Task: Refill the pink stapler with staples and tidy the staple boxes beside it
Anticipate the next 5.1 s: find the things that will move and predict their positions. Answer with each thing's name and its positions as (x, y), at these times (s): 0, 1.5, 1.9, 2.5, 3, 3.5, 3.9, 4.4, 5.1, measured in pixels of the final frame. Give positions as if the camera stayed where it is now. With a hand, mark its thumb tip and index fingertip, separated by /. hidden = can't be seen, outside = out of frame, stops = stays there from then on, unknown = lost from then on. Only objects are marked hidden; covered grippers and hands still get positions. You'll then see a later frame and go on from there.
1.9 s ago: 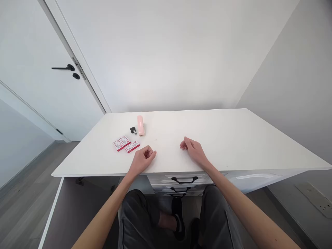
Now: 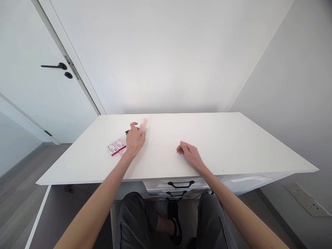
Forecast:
pink stapler: (143, 126) (164, 149) (165, 150) (166, 153) (167, 167) (166, 150) (166, 149) (168, 147) (163, 146)
left hand: (144, 132)/(138, 124) (158, 150)/(153, 141) (156, 148)/(151, 143) (155, 143)/(149, 134) (175, 162)/(176, 146) (174, 154)/(175, 154) (170, 143)/(171, 146) (174, 146)/(173, 147) (158, 142)/(162, 138)
right hand: (182, 141)/(178, 152) (178, 148)/(176, 149) (178, 148)/(176, 149) (175, 152)/(174, 153) stops

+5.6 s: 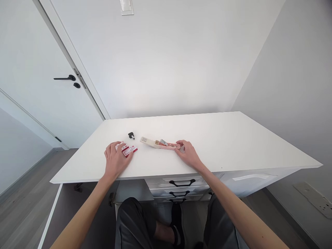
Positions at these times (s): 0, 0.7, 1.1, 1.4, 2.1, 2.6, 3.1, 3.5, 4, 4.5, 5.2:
red and white staple box: (130, 150) (134, 155) (149, 150) (161, 156) (163, 160) (162, 159) (167, 152) (167, 152) (171, 155) stops
left hand: (131, 151)/(127, 144) (137, 156)/(134, 148) (149, 152)/(146, 145) (163, 159)/(160, 147) (167, 164)/(165, 152) (166, 163)/(164, 151) (160, 158)/(162, 151) (160, 158)/(163, 153) (165, 162)/(164, 156) stops
right hand: (177, 150)/(176, 144) (178, 145)/(179, 143) (187, 142)/(187, 141) (179, 149)/(179, 151) (171, 157)/(172, 155) (170, 157)/(172, 154) (175, 151)/(178, 149) (176, 151)/(177, 150) (177, 150)/(179, 147) (175, 151)/(175, 148) (175, 151)/(174, 150)

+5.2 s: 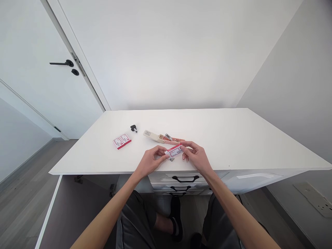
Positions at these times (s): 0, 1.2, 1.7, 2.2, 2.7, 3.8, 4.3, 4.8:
red and white staple box: (175, 151) (125, 147) (124, 148) stops
silver strip of staples: (172, 159) (172, 159) (173, 160) (173, 156) (178, 150) (168, 130) stops
left hand: (170, 155)/(168, 152) (121, 149)/(119, 150) (142, 150)/(142, 145) (151, 145)/(151, 133) (151, 146)/(151, 135) (150, 148)/(153, 141) stops
right hand: (182, 146)/(179, 144) (180, 148)/(178, 150) (171, 160)/(171, 155) (172, 156)/(173, 154) (176, 152)/(176, 149) (169, 128)/(175, 129) (169, 130)/(173, 130) (169, 130)/(172, 130)

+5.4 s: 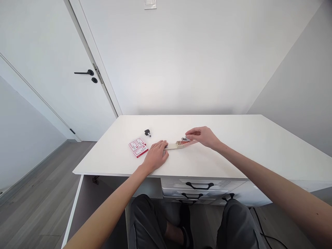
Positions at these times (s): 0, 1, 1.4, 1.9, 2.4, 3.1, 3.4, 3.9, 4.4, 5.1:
pink stapler: (181, 143) (180, 144) (180, 144) (181, 144) (184, 146) (179, 143) (176, 145) (174, 146) (179, 147) (178, 145)
right hand: (187, 137)/(186, 136) (185, 139)/(184, 140) (186, 140)/(185, 140) (194, 139)/(193, 135) (199, 140)/(200, 136) (179, 139)/(180, 137) (174, 141)/(180, 144) (170, 146)/(175, 148) (187, 150)/(184, 140) (201, 147)/(199, 142)

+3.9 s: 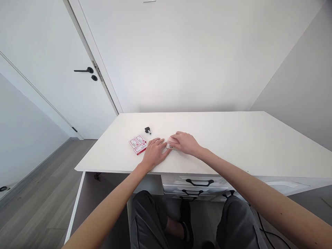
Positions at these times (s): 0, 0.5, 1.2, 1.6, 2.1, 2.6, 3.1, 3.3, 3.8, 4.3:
pink stapler: (174, 143) (179, 144) (178, 142) (178, 142) (178, 142) (178, 142) (186, 141) (190, 140) (199, 138) (200, 137)
left hand: (170, 149)/(170, 145) (170, 149)/(169, 143) (161, 146)/(166, 140) (166, 148)/(167, 140) (166, 148)/(166, 140) (169, 151)/(170, 147) (188, 156)/(183, 142) (196, 155)/(187, 140) (206, 150)/(196, 136) (206, 155)/(198, 139)
right hand: (170, 143)/(175, 145) (186, 147)/(184, 137) (201, 144)/(200, 139) (202, 144)/(199, 139) (203, 144)/(200, 139) (203, 144)/(200, 139) (203, 144)/(200, 138) (206, 144)/(200, 137) (210, 138)/(206, 132) (206, 137)/(203, 133)

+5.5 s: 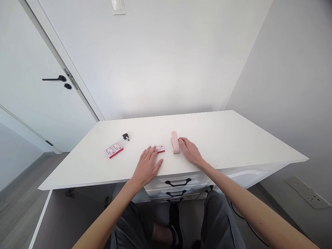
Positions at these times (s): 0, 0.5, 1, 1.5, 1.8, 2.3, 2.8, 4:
red and white staple box: (159, 149) (168, 147) (171, 147) stops
red and white staple box: (114, 149) (114, 149) (114, 149) (119, 148) (118, 149) (136, 151) (167, 146) (171, 143)
left hand: (162, 160)/(160, 150) (174, 159)/(173, 146) (173, 159)/(172, 148) (124, 150)/(118, 143) (122, 152)/(116, 144) (140, 153)/(134, 142) (171, 150)/(167, 135) (174, 152)/(165, 132)

